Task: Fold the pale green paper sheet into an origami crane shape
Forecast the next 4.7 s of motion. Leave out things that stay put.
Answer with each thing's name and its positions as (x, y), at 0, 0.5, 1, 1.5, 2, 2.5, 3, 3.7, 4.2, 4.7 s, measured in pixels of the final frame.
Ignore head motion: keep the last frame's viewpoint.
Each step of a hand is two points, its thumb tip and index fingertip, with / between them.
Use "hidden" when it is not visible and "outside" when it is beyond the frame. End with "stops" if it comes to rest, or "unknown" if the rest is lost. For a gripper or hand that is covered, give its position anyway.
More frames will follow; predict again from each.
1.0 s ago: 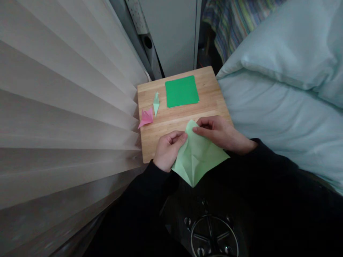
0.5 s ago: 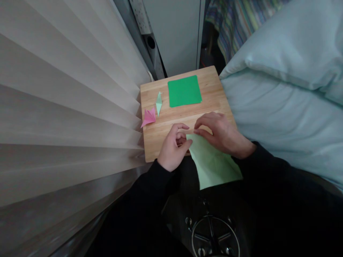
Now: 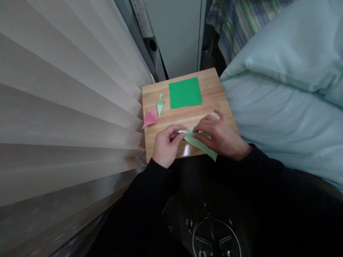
pale green creased paper sheet: (199, 142) (204, 144) (201, 143) (199, 146) (204, 151) (202, 151) (202, 152) (198, 148) (195, 137) (201, 147)
left hand: (186, 134)/(186, 130) (186, 137)/(187, 135) (190, 144)/(192, 141) (193, 144)/(186, 145) (192, 135)/(181, 129) (189, 131)/(184, 133) (189, 131)/(182, 134) (187, 131)/(182, 131) (181, 130)/(178, 132) (189, 135)/(185, 135)
right hand: (195, 134)/(194, 136) (196, 135)/(195, 136) (199, 147)/(199, 146) (195, 146)/(201, 148) (189, 142)/(197, 149) (189, 142)/(196, 146) (189, 144)/(198, 147) (191, 141)/(192, 145) (198, 137)/(198, 141) (192, 140)/(194, 144)

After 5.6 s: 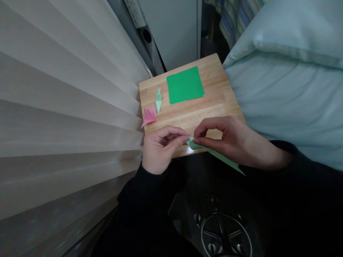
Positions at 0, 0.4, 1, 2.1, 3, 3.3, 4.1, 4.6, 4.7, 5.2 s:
left hand: (193, 136)/(188, 136) (193, 136)/(184, 133) (190, 136)/(186, 136) (193, 134)/(191, 135) (179, 126)/(177, 133) (188, 133)/(186, 135) (189, 132)/(187, 132) (193, 135)/(189, 134) (193, 134)/(188, 135) (184, 126)/(184, 134)

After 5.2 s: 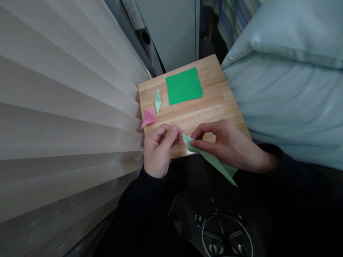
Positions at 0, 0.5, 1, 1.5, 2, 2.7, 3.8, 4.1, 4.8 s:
pale green creased paper sheet: (211, 158) (211, 158) (211, 158) (204, 157) (204, 154) (205, 161) (204, 159) (204, 154) (197, 161)
left hand: (183, 127)/(183, 135) (193, 136)/(189, 141) (186, 134)/(187, 139) (183, 132)/(181, 137) (193, 139)/(189, 136) (195, 151)/(192, 144) (197, 148)/(191, 142) (193, 136)/(188, 138) (195, 143)/(186, 148)
right hand: (189, 142)/(191, 147) (187, 141)/(192, 146) (188, 142)/(192, 147) (188, 146)/(192, 152) (190, 143)/(192, 150) (191, 152)/(196, 159) (194, 148)/(197, 149) (192, 141)/(195, 145) (186, 158)/(187, 159)

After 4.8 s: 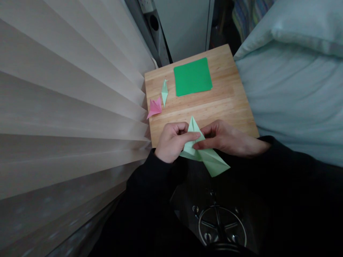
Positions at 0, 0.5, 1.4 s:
pale green creased paper sheet: (204, 153) (203, 155) (195, 140)
left hand: (202, 135)/(192, 139) (201, 135)/(188, 140) (186, 124)/(179, 133)
right hand: (193, 149)/(194, 150) (193, 146)/(193, 151) (200, 140)/(195, 133)

